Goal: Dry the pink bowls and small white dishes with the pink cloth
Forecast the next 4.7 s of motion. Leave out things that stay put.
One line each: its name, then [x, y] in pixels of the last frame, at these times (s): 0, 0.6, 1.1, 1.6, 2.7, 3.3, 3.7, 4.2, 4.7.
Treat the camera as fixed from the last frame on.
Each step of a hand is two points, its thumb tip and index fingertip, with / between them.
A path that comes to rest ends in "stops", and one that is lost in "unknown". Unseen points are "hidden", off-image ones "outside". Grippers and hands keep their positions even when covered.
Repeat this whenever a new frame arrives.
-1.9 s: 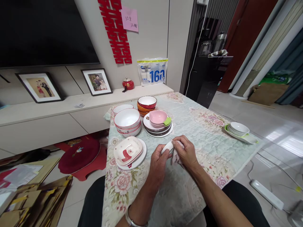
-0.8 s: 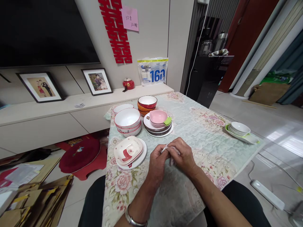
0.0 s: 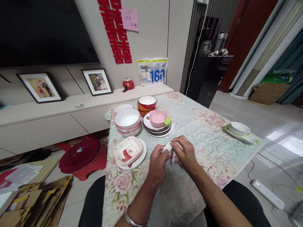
pink cloth: [175, 156] [173, 159] [173, 158] [175, 156] [175, 156] [176, 156] [174, 158] [172, 161] [173, 159]
left hand: [170, 149]/[168, 150] [168, 147]/[167, 148] [168, 147]/[166, 148] [169, 148]/[167, 151] [172, 152]/[174, 151] [170, 149]/[170, 151] [168, 147]/[166, 151] [165, 146]/[163, 151] [166, 146]/[165, 147]
right hand: [172, 143]/[171, 144] [170, 146]/[167, 146] [171, 145]/[169, 147] [173, 144]/[171, 145] [172, 144]/[171, 144] [173, 143]/[171, 144] [171, 145]/[170, 146] [169, 148]/[166, 150] [170, 146]/[169, 147]

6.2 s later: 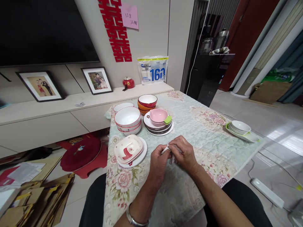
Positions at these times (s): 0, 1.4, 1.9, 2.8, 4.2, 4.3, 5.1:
left hand: [171, 150]/[172, 150] [171, 149]/[171, 150] [170, 148]/[169, 148] [166, 146]/[166, 148] [169, 147]/[169, 148] stops

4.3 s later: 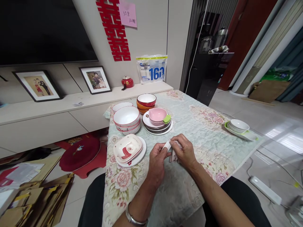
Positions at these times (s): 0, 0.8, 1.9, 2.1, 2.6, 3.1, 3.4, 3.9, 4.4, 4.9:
left hand: [169, 147]/[168, 147] [169, 147]/[169, 149] [169, 147]/[168, 149] [168, 147]/[167, 149] [168, 147]/[167, 149] [167, 145]/[165, 147] [165, 144]/[163, 146] [164, 143]/[163, 145] [166, 145]/[162, 147] [168, 146]/[166, 147]

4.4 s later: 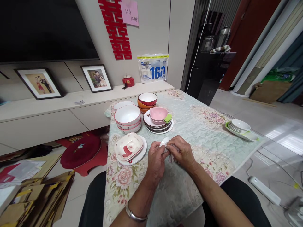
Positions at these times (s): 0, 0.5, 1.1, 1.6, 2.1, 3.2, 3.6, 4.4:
left hand: [167, 144]/[163, 146] [169, 145]/[167, 146] [170, 146]/[168, 147] [170, 146]/[168, 149] [171, 147]/[169, 149] [164, 142]/[162, 145] [166, 142]/[164, 146] [169, 144]/[166, 147]

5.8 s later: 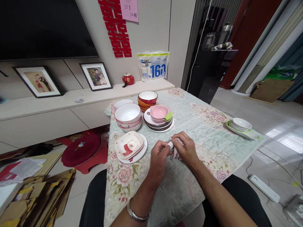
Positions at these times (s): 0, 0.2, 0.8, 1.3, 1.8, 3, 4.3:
left hand: [171, 145]/[170, 148] [172, 145]/[170, 147] [172, 144]/[170, 146] [172, 146]/[172, 147] [171, 145]/[170, 147] [169, 143]/[167, 145] [166, 141]/[163, 146]

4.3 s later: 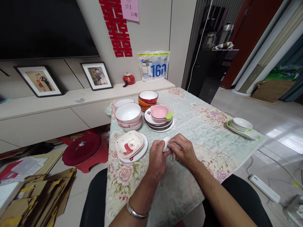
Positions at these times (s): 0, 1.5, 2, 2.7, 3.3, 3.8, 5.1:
pink cloth: [173, 156] [175, 153] [174, 154] [176, 152] [178, 151] [177, 152] [176, 153]
left hand: [166, 140]/[164, 145] [171, 143]/[170, 146] stops
right hand: [170, 143]/[169, 144] [172, 141]/[171, 142] [172, 142]/[170, 142] [172, 140]/[171, 140] [174, 139]/[173, 139] [173, 140]/[172, 141] [173, 140]/[171, 141]

